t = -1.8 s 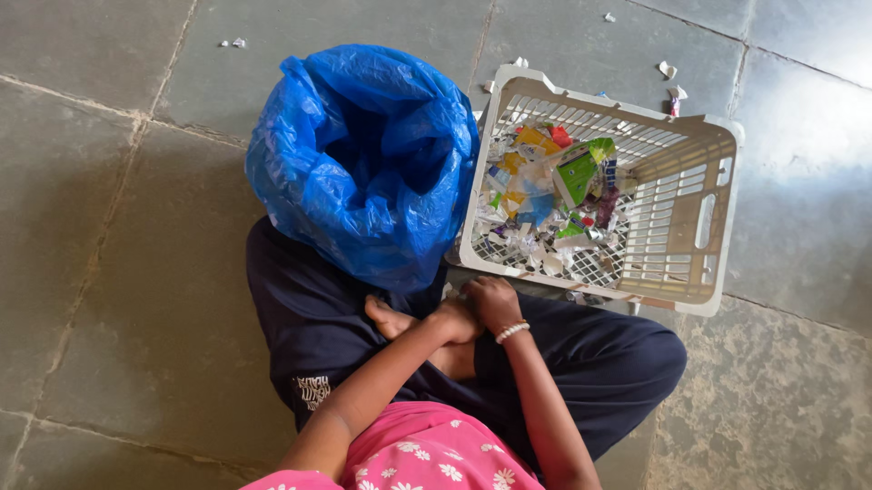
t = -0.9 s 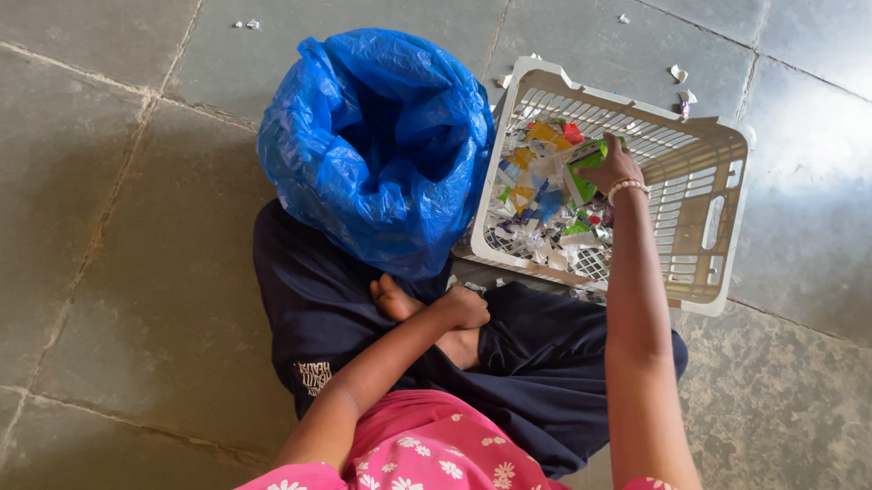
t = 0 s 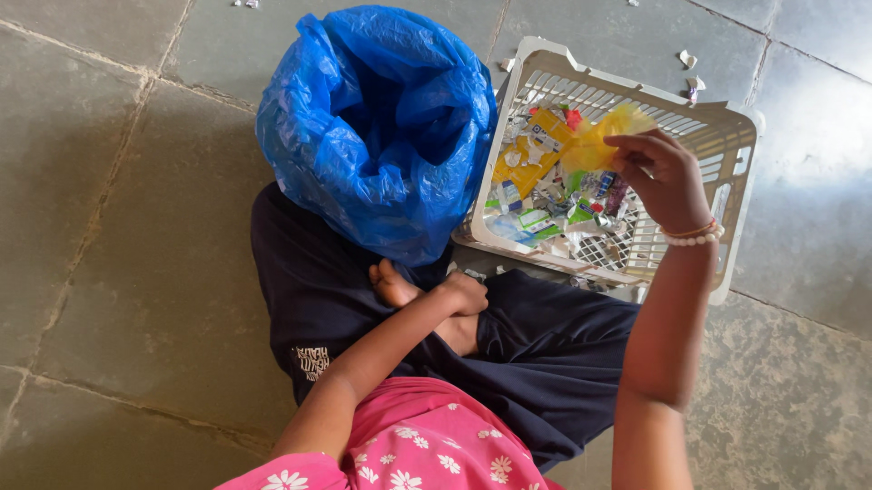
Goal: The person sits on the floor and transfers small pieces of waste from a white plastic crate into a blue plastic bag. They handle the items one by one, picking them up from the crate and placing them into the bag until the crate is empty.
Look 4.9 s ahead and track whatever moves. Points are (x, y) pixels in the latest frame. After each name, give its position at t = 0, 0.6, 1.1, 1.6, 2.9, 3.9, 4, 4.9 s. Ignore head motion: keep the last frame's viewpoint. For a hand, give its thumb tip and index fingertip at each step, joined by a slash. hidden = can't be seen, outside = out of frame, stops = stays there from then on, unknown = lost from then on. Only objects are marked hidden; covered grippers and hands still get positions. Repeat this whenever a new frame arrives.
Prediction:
translucent yellow wrapper: (599, 140) (387, 101) (379, 113) stops
yellow printed packet: (531, 152) (531, 152) (531, 152) (522, 164) (355, 95) hidden hidden (413, 152)
left hand: (480, 301)/(473, 304) (485, 298)/(482, 299) (485, 299)/(482, 300) (486, 299)/(481, 301) (492, 298)/(488, 300) (496, 293)/(495, 293) stops
right hand: (615, 164)/(610, 140) (464, 127)/(422, 125) (552, 135)/(554, 123) (544, 169)/(546, 139) (426, 91)/(404, 81) (387, 141)/(381, 136) (400, 129)/(396, 126) (503, 224)/(493, 192)

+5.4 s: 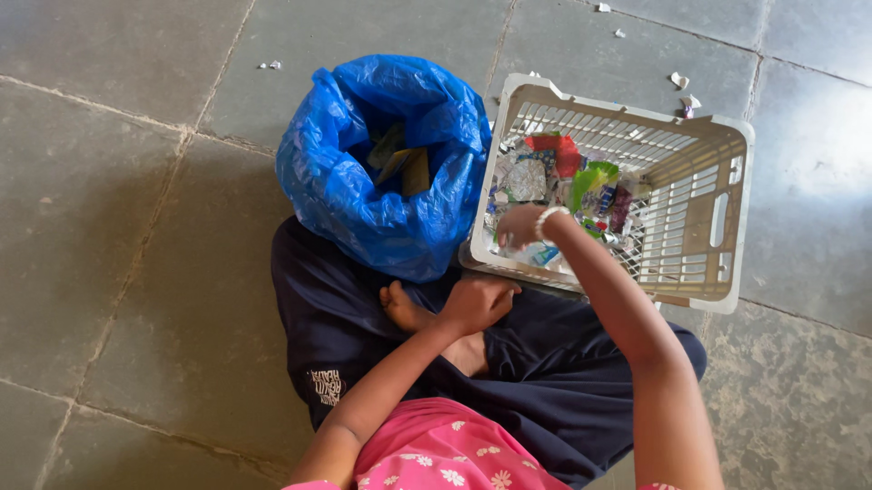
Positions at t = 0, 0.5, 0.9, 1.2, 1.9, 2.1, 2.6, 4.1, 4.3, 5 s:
green printed wrapper: (591, 182) (591, 182) (591, 182) (591, 182) (591, 182) hidden hidden (585, 192) (587, 181) (570, 191)
red wrapper: (557, 151) (557, 151) (557, 151) (557, 151) (557, 151) (551, 160) hidden (562, 195) stops
small green and white carton piece: hidden (543, 212) (502, 192) hidden hidden hidden hidden hidden hidden hidden
silver foil wrapper: (526, 178) (526, 178) (526, 178) (526, 178) (526, 178) (534, 186) (555, 205) hidden (396, 146) (396, 146)
left hand: (512, 293)/(517, 288) (553, 226)/(535, 178) (506, 175)/(509, 168) (424, 173)/(394, 126) (533, 199)/(543, 182) (530, 206)/(540, 193) (537, 208)/(535, 169) (420, 152)/(402, 108) (491, 163)/(494, 130) (556, 187)/(557, 187)
right hand: (515, 248)/(499, 246) (545, 226)/(564, 195) (564, 214)/(565, 191) (560, 236)/(548, 216) (551, 203)/(540, 147) (540, 199)/(527, 160) (572, 211)/(553, 192) (597, 209)/(604, 200) (593, 207)/(605, 194) (575, 206)/(581, 188)

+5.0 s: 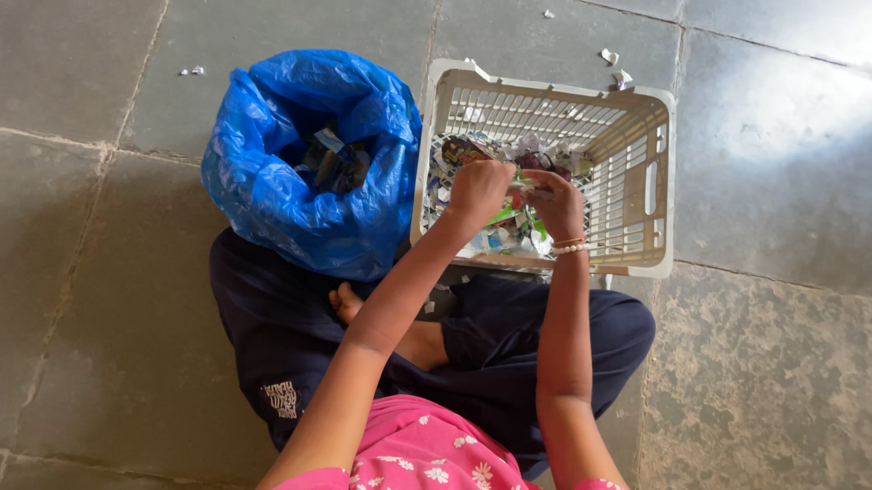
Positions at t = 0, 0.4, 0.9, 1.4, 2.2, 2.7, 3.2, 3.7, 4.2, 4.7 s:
green printed wrapper: (518, 177) (390, 109) (305, 160) stops
red wrapper: (516, 197) (516, 197) (516, 197) (516, 197) (516, 197) (516, 197) (516, 197) (501, 185) (488, 174) (500, 162)
brown and orange foil wrapper: (463, 152) (463, 152) (463, 152) (482, 161) (510, 173) (416, 161) (379, 161) (338, 160) stops
light green and silver wrapper: (503, 215) (503, 215) (503, 215) (503, 215) (503, 215) (503, 215) (503, 215) (506, 196) (510, 178) (556, 172)
left hand: (503, 174)/(505, 174) (388, 118)/(383, 86) (430, 165)/(410, 131) (483, 208)/(479, 198) (509, 180)/(497, 142) (399, 157)/(389, 145) (366, 152)/(347, 121) (388, 175)/(387, 158) (433, 199)/(438, 183) (501, 190)/(497, 173)
right hand: (526, 192)/(530, 173) (524, 192)/(526, 175) (512, 185)/(509, 157) (478, 180)/(462, 160) (504, 192)/(507, 127) (530, 190)/(520, 170) (532, 201)/(513, 183) (483, 232)/(481, 186) (505, 190)/(500, 178) (536, 164)/(533, 155)

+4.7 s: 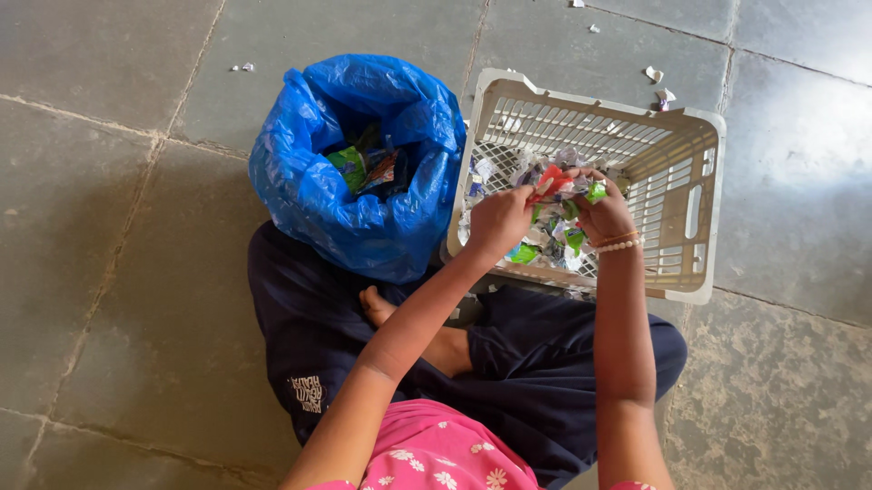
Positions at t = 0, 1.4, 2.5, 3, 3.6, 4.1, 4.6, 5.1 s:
red wrapper: (552, 181) (384, 166) stops
light green and silver wrapper: (594, 192) (590, 198) (539, 212) (583, 212) (579, 210) (562, 206) (550, 208) (541, 207)
left hand: (538, 207)/(534, 190) (495, 176)/(494, 152) (518, 219)/(516, 219) (516, 184)/(516, 173) (386, 150)/(359, 124) (514, 184)/(504, 154) (530, 207)/(535, 189) (514, 206)/(522, 188)
right hand: (573, 183)/(571, 174) (570, 201)/(579, 187) (530, 232)/(531, 207) (573, 221)/(568, 202) (563, 227)/(566, 201) (546, 212)/(550, 195) (544, 215)/(545, 197) (531, 231)/(547, 189)

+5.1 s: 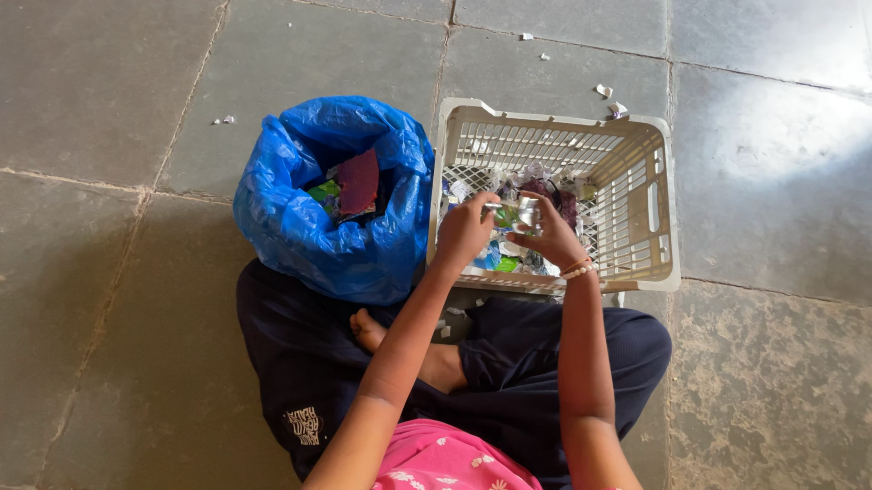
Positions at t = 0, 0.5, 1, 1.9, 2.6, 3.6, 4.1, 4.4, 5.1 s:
light green and silver wrapper: (515, 215) (514, 213) (390, 177) (379, 187) (379, 187) hidden hidden hidden hidden
clear and blue plastic wrapper: (486, 256) (486, 256) (486, 256) hidden (516, 238) (370, 162) (371, 170) (373, 175) (375, 186)
left hand: (490, 216)/(495, 199) (491, 206)/(493, 193) (361, 170)/(338, 158) (494, 222)/(493, 212) (499, 234)/(490, 208) (338, 174)/(334, 170) (396, 177)/(395, 182) (392, 176)/(388, 185) (536, 217)/(527, 179)
right hand: (509, 238)/(520, 199) (528, 220)/(528, 208) (549, 217)/(559, 195) (484, 251)/(473, 216) (535, 231)/(529, 213) (556, 228)/(551, 211) (550, 234)/(539, 217) (551, 241)/(537, 223) (526, 224)/(529, 201)

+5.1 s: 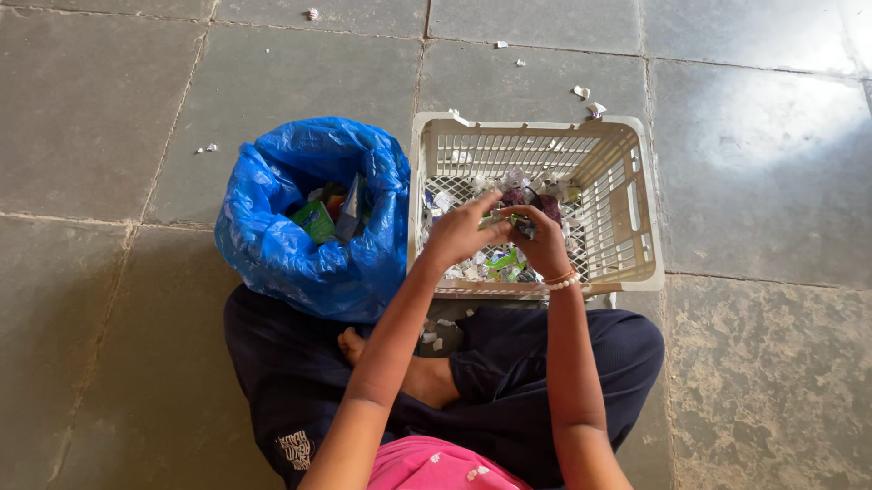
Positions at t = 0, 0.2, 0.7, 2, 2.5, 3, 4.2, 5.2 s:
small green and silver scrap: (515, 223) (498, 228) (402, 189) hidden (340, 210) hidden hidden hidden
small white wrapper scrap: hidden hidden hidden hidden (496, 223) (354, 174) (329, 215) hidden
bright green and white scrap: hidden hidden (519, 225) (515, 228) (514, 223) (533, 218) (504, 213) (336, 176)
small dark blue wrapper: hidden hidden (527, 232) (523, 234) (520, 235) (542, 225) (511, 232) (534, 215)
left hand: (513, 225)/(501, 189) (497, 230)/(498, 211) (411, 194)/(403, 178) (362, 193)/(347, 173) (506, 243)/(489, 211) (345, 180)/(343, 173) (499, 227)/(497, 212) (348, 179)/(335, 178)
right hand: (505, 232)/(505, 210) (501, 238)/(501, 214) (508, 233)/(509, 213) (507, 236)/(507, 217) (502, 240)/(506, 212) (518, 229)/(523, 209) (504, 249)/(512, 199) (535, 222)/(540, 205)

